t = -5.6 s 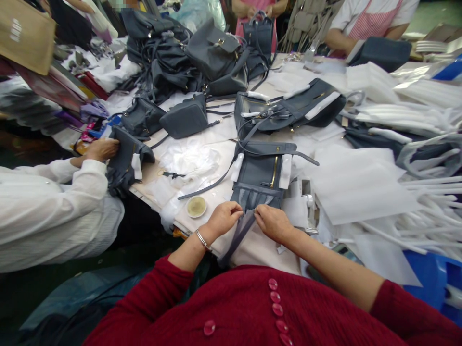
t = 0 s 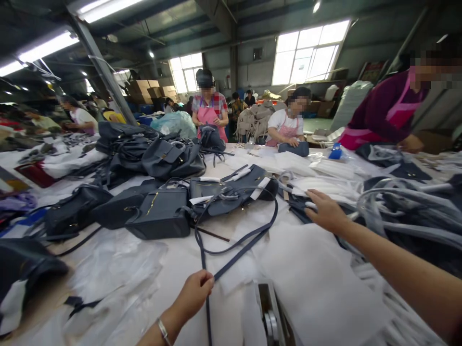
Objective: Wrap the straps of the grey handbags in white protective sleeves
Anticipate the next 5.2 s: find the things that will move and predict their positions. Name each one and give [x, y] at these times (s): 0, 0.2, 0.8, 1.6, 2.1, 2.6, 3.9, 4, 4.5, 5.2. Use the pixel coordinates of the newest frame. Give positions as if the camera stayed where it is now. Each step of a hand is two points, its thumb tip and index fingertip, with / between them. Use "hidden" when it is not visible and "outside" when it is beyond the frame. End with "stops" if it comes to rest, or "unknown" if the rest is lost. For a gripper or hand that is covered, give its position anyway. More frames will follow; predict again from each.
grey handbag with gold zipper and wrapped clasp: [242, 189] [242, 189] [237, 190] [228, 244] [218, 274] outside hidden hidden hidden outside
white foam sheet: [321, 284] [321, 284] [321, 284] [321, 284] [321, 284] [321, 284] [303, 322] [295, 319] [320, 279] [338, 318]
left hand: [213, 280]/[213, 287] [203, 283]/[204, 290] [203, 230]/[203, 233] outside unknown

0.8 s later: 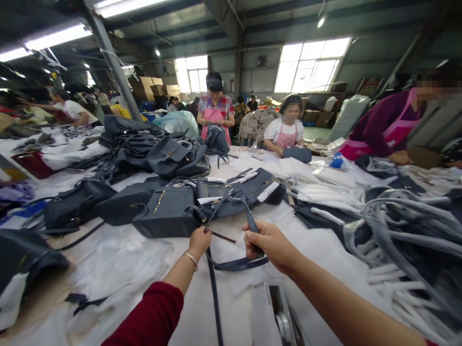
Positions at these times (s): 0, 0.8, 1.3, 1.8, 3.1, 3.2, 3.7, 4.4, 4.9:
grey handbag with gold zipper and wrapped clasp: [247, 192] [252, 243] [237, 273] outside hidden hidden hidden outside outside
white foam sheet: [328, 274] [328, 274] [328, 274] [328, 274] [313, 317] [306, 312] [327, 277] [344, 307] [344, 307]
left hand: [213, 230]/[212, 232] outside unknown
right hand: [246, 232]/[246, 228] [243, 309]/[226, 329] [229, 258]/[222, 263] outside outside outside [386, 307]/[385, 303] outside unknown

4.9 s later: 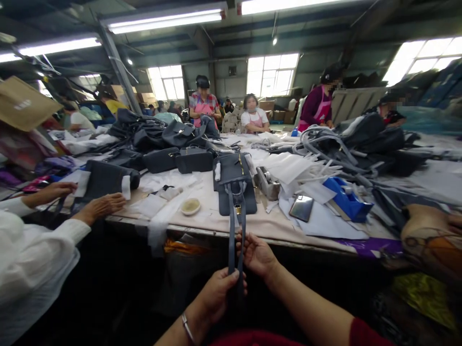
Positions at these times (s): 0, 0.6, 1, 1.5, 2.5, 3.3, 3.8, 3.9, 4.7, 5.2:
grey handbag with gold zipper and wrapped clasp: [235, 182] [232, 183] [231, 186] [227, 186] [218, 191] [221, 187] [225, 185] [225, 187] stops
left hand: [241, 272]/[244, 278] [239, 270]/[239, 273] [244, 264]/[240, 270] [243, 284]/[246, 290] [223, 318]/[228, 328] [223, 281]/[226, 298] [198, 215]/[193, 207] [197, 213]/[196, 210] [150, 218]/[154, 219] [154, 237]/[160, 226]
right hand: [247, 234]/[240, 234] [254, 271]/[241, 250] [247, 306]/[236, 288] [228, 257]/[222, 265] [234, 267]/[231, 257] [222, 257]/[220, 252] [231, 236]/[233, 233] [230, 239]/[231, 237] [233, 246]/[236, 245] [232, 257]/[236, 253]

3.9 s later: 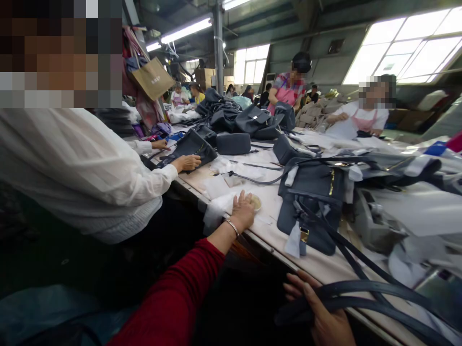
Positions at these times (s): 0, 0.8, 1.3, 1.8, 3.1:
grey handbag with gold zipper and wrapped clasp: [313, 202] [313, 201] [312, 206] [312, 208] [333, 217]
translucent white strap sleeve: [219, 210] [223, 203] [223, 207] [218, 213] [268, 278]
left hand: [257, 213]/[256, 208] [213, 197]/[216, 200] [213, 218]/[220, 209] [212, 209]/[214, 211] [276, 299]/[268, 269]
right hand: [306, 280]/[300, 270] [313, 295]/[307, 286] [308, 311]/[303, 296] [310, 322]/[303, 304] [288, 332]/[280, 330]

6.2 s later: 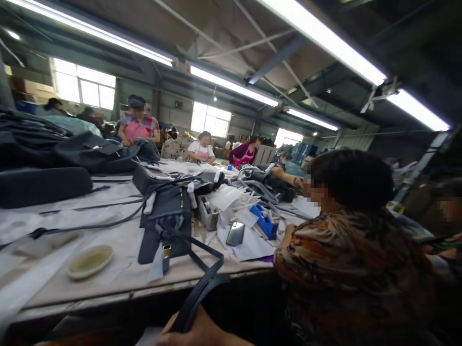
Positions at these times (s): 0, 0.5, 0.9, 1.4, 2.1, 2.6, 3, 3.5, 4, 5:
grey handbag with gold zipper and wrapped clasp: [167, 219] [163, 223] [162, 228] [167, 226] [169, 228] [169, 229] [168, 229] [168, 228] [167, 227] [171, 224]
translucent white strap sleeve: outside outside outside outside outside outside outside outside outside [172, 316]
right hand: outside outside outside outside [176, 335]/[171, 345] [182, 304]/[179, 310] [170, 328]/[167, 339] [187, 294]/[181, 306] outside [209, 271]/[195, 279]

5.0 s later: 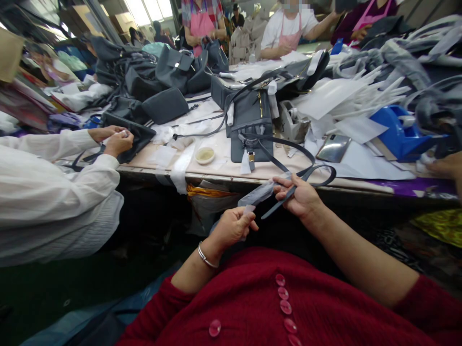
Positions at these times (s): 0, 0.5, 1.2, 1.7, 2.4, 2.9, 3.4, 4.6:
translucent white strap sleeve: [258, 194] [258, 193] [258, 188] [253, 188] [248, 186] [247, 198] hidden hidden
translucent white strap sleeve: [247, 211] [256, 222] [254, 223] [254, 223] [254, 223] [254, 227] [249, 225] [237, 215]
left hand: [255, 214]/[258, 217] [264, 224]/[263, 212] [259, 218]/[259, 223] [256, 215]/[258, 224] [258, 216]/[259, 221] [260, 217]/[263, 222] [254, 216]/[255, 218] [239, 204]/[237, 204]
right hand: [293, 174]/[278, 177] [295, 173]/[280, 175] [302, 165]/[285, 166] [298, 162]/[281, 165] [289, 167]/[266, 170] [258, 199]/[242, 201] [259, 214]/[247, 226] [247, 177]/[236, 178]

